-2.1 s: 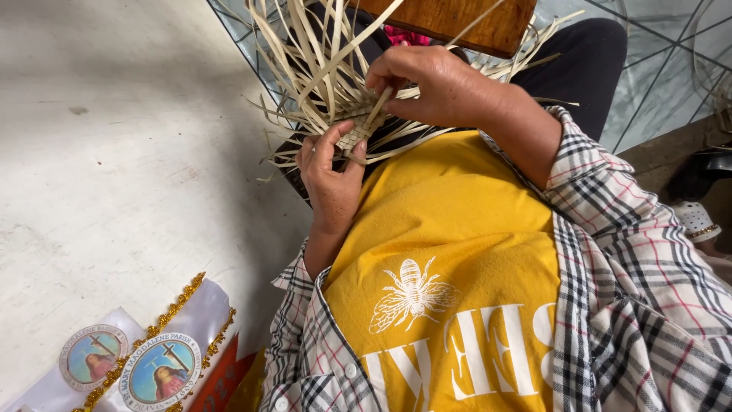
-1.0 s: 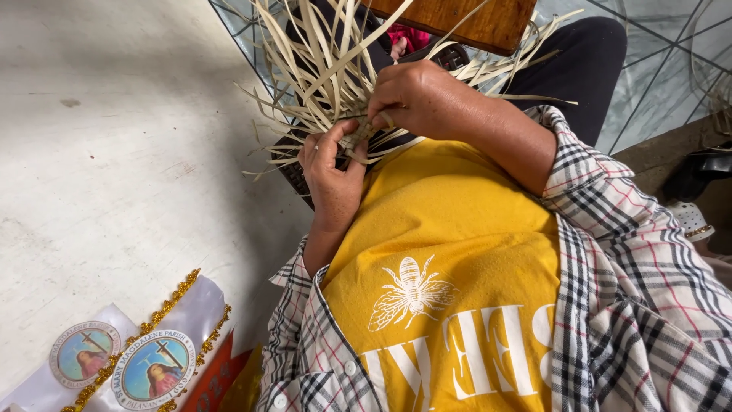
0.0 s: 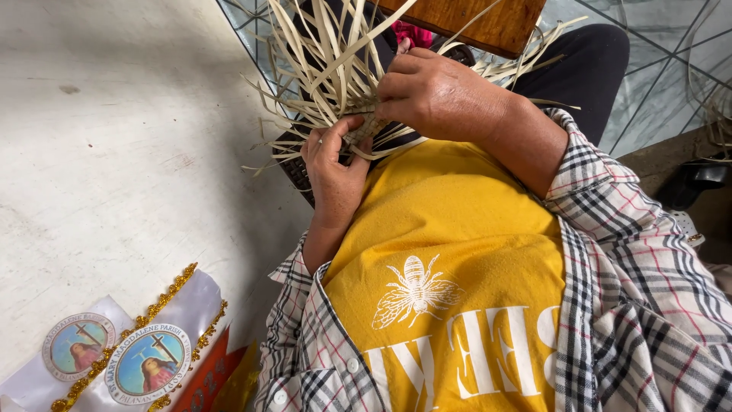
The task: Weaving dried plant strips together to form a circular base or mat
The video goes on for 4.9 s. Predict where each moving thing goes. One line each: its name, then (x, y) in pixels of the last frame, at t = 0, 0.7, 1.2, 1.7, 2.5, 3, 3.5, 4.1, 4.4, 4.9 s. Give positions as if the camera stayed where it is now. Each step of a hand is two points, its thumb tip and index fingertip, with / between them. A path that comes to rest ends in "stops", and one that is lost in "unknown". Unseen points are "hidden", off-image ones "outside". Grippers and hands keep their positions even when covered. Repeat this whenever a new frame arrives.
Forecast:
woven dried palm strip piece with loose ends: (352, 100) (350, 100) (349, 99) (351, 100) (351, 104) (351, 102) (354, 109) stops
right hand: (379, 110)/(380, 111) (369, 108)/(379, 117) (370, 106)/(372, 115) (368, 111)/(373, 115) (372, 113)/(372, 121) (371, 123)/(373, 124) (374, 124)/(375, 127) (379, 115)/(383, 125) (388, 124)/(379, 130) (386, 119)/(385, 123)

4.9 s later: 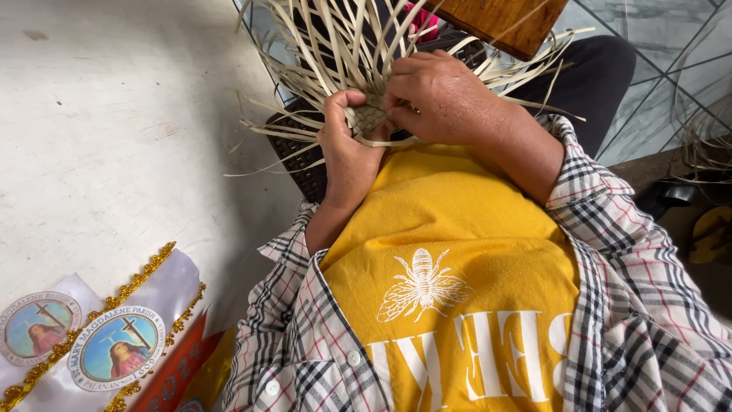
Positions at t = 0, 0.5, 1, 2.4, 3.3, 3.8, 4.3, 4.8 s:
woven dried palm strip piece with loose ends: (371, 94) (365, 98) (361, 98) (359, 106) (361, 108) (364, 105) (362, 103) (374, 80)
left hand: (391, 120)/(363, 102) (364, 142)/(346, 95) (354, 143)/(348, 148) (351, 153)/(347, 152) (322, 163)/(317, 172) (349, 163)/(352, 168) (331, 136)/(334, 135) (381, 99)/(383, 98)
right hand: (397, 106)/(396, 109) (392, 105)/(394, 102) (386, 109)/(389, 101) (378, 125)/(381, 111) (390, 115)/(392, 112) (389, 115)/(390, 110) (401, 113)/(397, 104) (389, 119)/(395, 109)

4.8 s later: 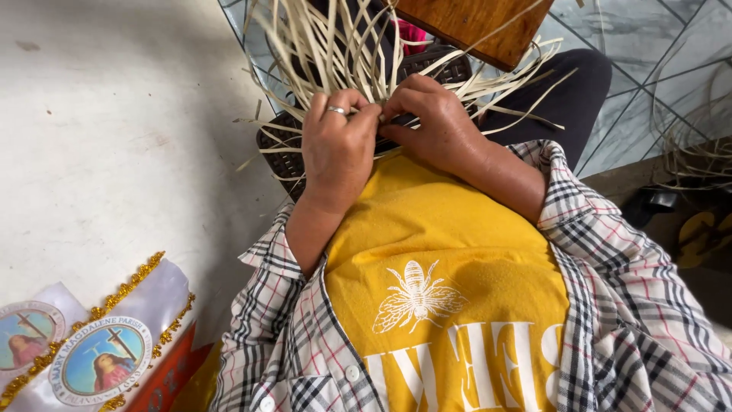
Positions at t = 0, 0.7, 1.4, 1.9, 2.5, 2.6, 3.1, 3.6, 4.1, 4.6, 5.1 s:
woven dried palm strip piece with loose ends: (368, 87) (357, 83) (361, 85) (372, 85) (359, 105) (349, 111) (344, 108) (364, 106) (377, 92) (380, 95) (382, 98)
left hand: (375, 106)/(377, 105) (364, 118)/(364, 118) (370, 110)/(376, 104) (359, 127)/(361, 121) (334, 122)/(335, 112) (258, 133)/(271, 125) (276, 223)/(284, 220) (205, 216)/(194, 200) (381, 134)/(381, 126) (380, 135)/(383, 130) (378, 134)/(382, 132)
right hand: (383, 126)/(389, 116) (369, 100)/(370, 98) (378, 109)/(381, 112) (374, 117)/(381, 112) (383, 128)/(387, 127) (377, 134)/(390, 127) (378, 113)/(382, 109) (395, 114)/(392, 111) (392, 110)/(391, 111) (392, 115)/(392, 110) (395, 103)/(395, 100)

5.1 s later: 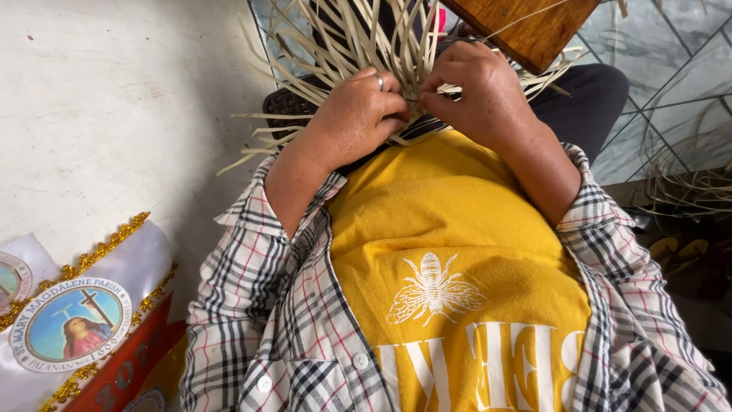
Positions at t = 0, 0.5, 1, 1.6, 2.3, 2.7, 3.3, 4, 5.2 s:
woven dried palm strip piece with loose ends: (409, 85) (422, 84) (417, 81) (396, 92) (405, 87) (417, 75) (421, 83) (400, 91) (392, 93)
left hand: (400, 122)/(404, 120) (405, 125)/(408, 119) (403, 120)/(403, 124) (348, 181)/(351, 159) (387, 121)/(396, 101) (423, 112)/(419, 110) (412, 108)/(405, 139) (380, 130)/(372, 164) (381, 130)/(388, 123)
right hand: (422, 92)/(423, 89) (453, 53)/(447, 59) (434, 93)/(435, 94) (445, 80)/(433, 75) (428, 94)/(427, 87) (439, 96)/(435, 87) (442, 106)/(441, 97) (424, 120)/(421, 107) (410, 107)/(411, 97)

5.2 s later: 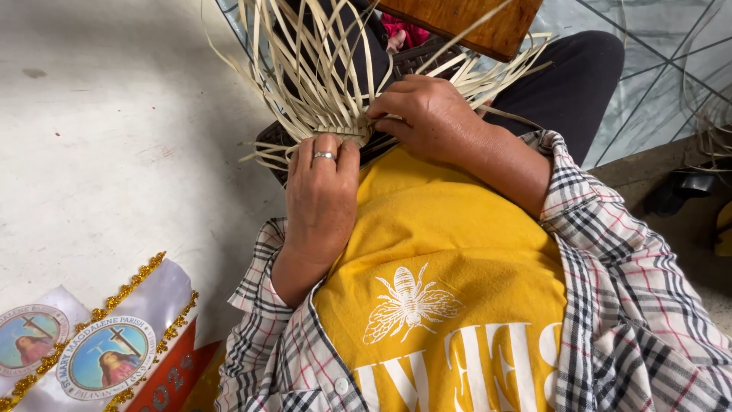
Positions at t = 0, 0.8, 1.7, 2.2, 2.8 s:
left hand: (341, 154)/(346, 146) (347, 148)/(333, 167) (355, 142)/(348, 153) (351, 148)/(344, 158) (358, 142)/(348, 140)
right hand: (372, 124)/(371, 114) (372, 130)/(366, 110) (384, 104)/(368, 105) (366, 111)/(370, 108) (368, 132)/(373, 127)

